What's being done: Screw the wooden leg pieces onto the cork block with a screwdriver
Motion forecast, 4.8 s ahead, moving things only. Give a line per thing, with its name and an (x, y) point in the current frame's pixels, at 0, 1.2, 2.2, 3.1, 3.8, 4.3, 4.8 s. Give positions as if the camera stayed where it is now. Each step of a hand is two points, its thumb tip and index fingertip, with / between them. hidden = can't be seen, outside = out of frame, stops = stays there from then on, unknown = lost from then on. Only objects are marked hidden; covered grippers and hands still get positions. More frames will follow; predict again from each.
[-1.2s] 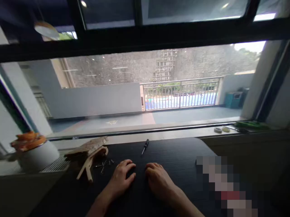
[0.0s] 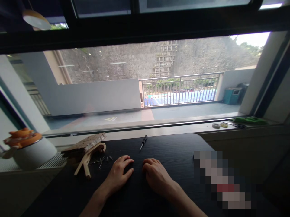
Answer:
cork block: (85, 145) (85, 145) (85, 145) (85, 145) (85, 145) (101, 139) (123, 131)
left hand: (132, 168)/(134, 161) (132, 168)/(134, 161) (132, 168)/(134, 161) (114, 148)/(114, 143) (85, 135)/(81, 135) unknown

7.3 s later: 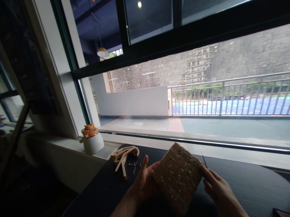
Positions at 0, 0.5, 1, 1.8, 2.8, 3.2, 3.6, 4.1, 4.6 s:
cork block: (178, 177) (181, 161) (187, 169) (184, 169) (183, 187) (186, 185) (193, 197) (191, 200) (186, 203)
black-handled screwdriver: (208, 169) (207, 176) hidden hidden (201, 172) (200, 176) (205, 173) (201, 173) (198, 172)
left hand: (152, 159)/(168, 164) (162, 176)/(165, 162) (158, 172)/(163, 161) (160, 173)/(163, 159) (159, 164)/(158, 159) (158, 162)/(158, 159) (163, 179)/(161, 173) outside/(160, 172) (130, 152)/(130, 152)
right hand: (199, 165)/(197, 166) (204, 164)/(196, 166) (202, 169)/(195, 164) (199, 167)/(194, 167) (195, 177)/(194, 175) (198, 179)/(195, 179) (199, 176)/(199, 177) (196, 176)/(195, 174) (195, 177)/(195, 175)

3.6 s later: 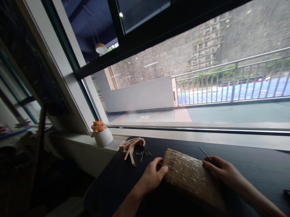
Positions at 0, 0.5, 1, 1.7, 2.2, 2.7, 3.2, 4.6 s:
cork block: (191, 178) (188, 180) (182, 183) (182, 183) (182, 183) (182, 183) (182, 183) (197, 192)
black-handled screwdriver: (210, 158) (205, 158) (203, 158) (216, 150) (208, 155) (207, 156) (215, 151) (228, 153)
curved wooden leg piece: (133, 142) (133, 142) (133, 141) (149, 138) (186, 166) (186, 165) (189, 157) (204, 156)
left hand: (167, 165)/(166, 159) (171, 196)/(164, 159) (136, 142)/(136, 143) (149, 140)/(150, 141) (181, 148)/(179, 152) (176, 173)/(174, 156) (175, 175)/(172, 159) (176, 195)/(172, 165)
right hand: (203, 161)/(203, 162) (201, 161)/(200, 160) (200, 163)/(200, 161) (208, 153)/(210, 152) (201, 159)/(198, 153) (200, 161)/(198, 154) (206, 154)/(206, 148) (216, 153)/(216, 153)

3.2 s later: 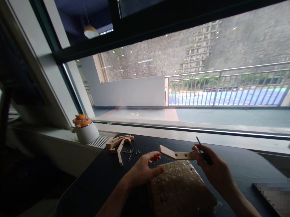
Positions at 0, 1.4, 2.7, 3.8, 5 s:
cork block: (181, 189) (189, 194) (186, 194) (192, 190) (174, 182)
black-handled screwdriver: (203, 151) (213, 152) (197, 155) (205, 151) (189, 161)
curved wooden leg piece: (179, 156) (192, 155) (177, 163) (181, 159) (184, 156)
left hand: (166, 175)/(163, 158) (167, 196)/(163, 164) (168, 163)/(167, 156) (177, 198)/(169, 182) (188, 164)/(183, 157)
right hand: (195, 154)/(195, 147) (203, 152)/(203, 152) (191, 161)/(190, 155) (197, 154)/(195, 150) (178, 167)/(181, 161)

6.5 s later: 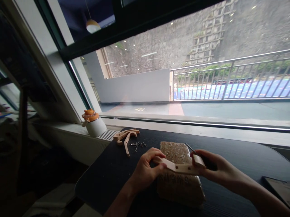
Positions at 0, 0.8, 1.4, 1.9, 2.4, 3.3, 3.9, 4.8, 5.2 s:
black-handled screwdriver: (198, 155) (198, 170) (198, 172) (198, 174) (197, 175) (151, 136) (144, 139) (178, 175) (172, 181)
curved wooden leg piece: (180, 168) (177, 180) (177, 183) (176, 183) (175, 183) (172, 185) (162, 181) (170, 184) (166, 182)
left hand: (166, 164)/(166, 159) (166, 177)/(162, 160) (166, 186)/(165, 175) (165, 187)/(163, 174) (164, 189)/(167, 179) (163, 194)/(164, 178) (161, 192)/(164, 177) (163, 190)/(164, 178) (164, 189)/(165, 178)
right hand: (195, 167)/(189, 158) (199, 187)/(194, 181) (198, 188)/(191, 183) (197, 188)/(189, 180) (197, 188)/(191, 178) (149, 139)/(149, 142) (141, 145)/(142, 142) (180, 176)/(179, 184) (178, 179)/(175, 189)

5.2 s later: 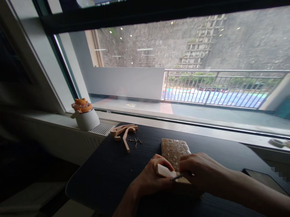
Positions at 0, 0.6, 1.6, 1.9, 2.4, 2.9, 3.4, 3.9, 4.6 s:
black-handled screwdriver: (183, 175) (189, 183) hidden hidden hidden (210, 168) (214, 181) (209, 182) (202, 174)
curved wooden leg piece: (177, 177) (180, 177) (184, 178) (185, 179) (185, 178) (191, 180) (192, 181) (191, 180) (194, 180)
left hand: (175, 183)/(174, 172) (174, 183)/(175, 173) (188, 178)/(180, 177) (190, 179)/(180, 176) (188, 182)/(182, 176) (187, 188)/(183, 177) (188, 188)/(183, 177) (187, 187)/(183, 176) (193, 185)/(191, 174)
right hand: (189, 174)/(187, 182) (192, 175)/(197, 185) (188, 175)/(192, 185) (193, 176)/(192, 182) (194, 176)/(196, 186) (226, 173)/(215, 176) (223, 183)/(222, 190) (216, 181)/(219, 189) (209, 175)/(208, 179)

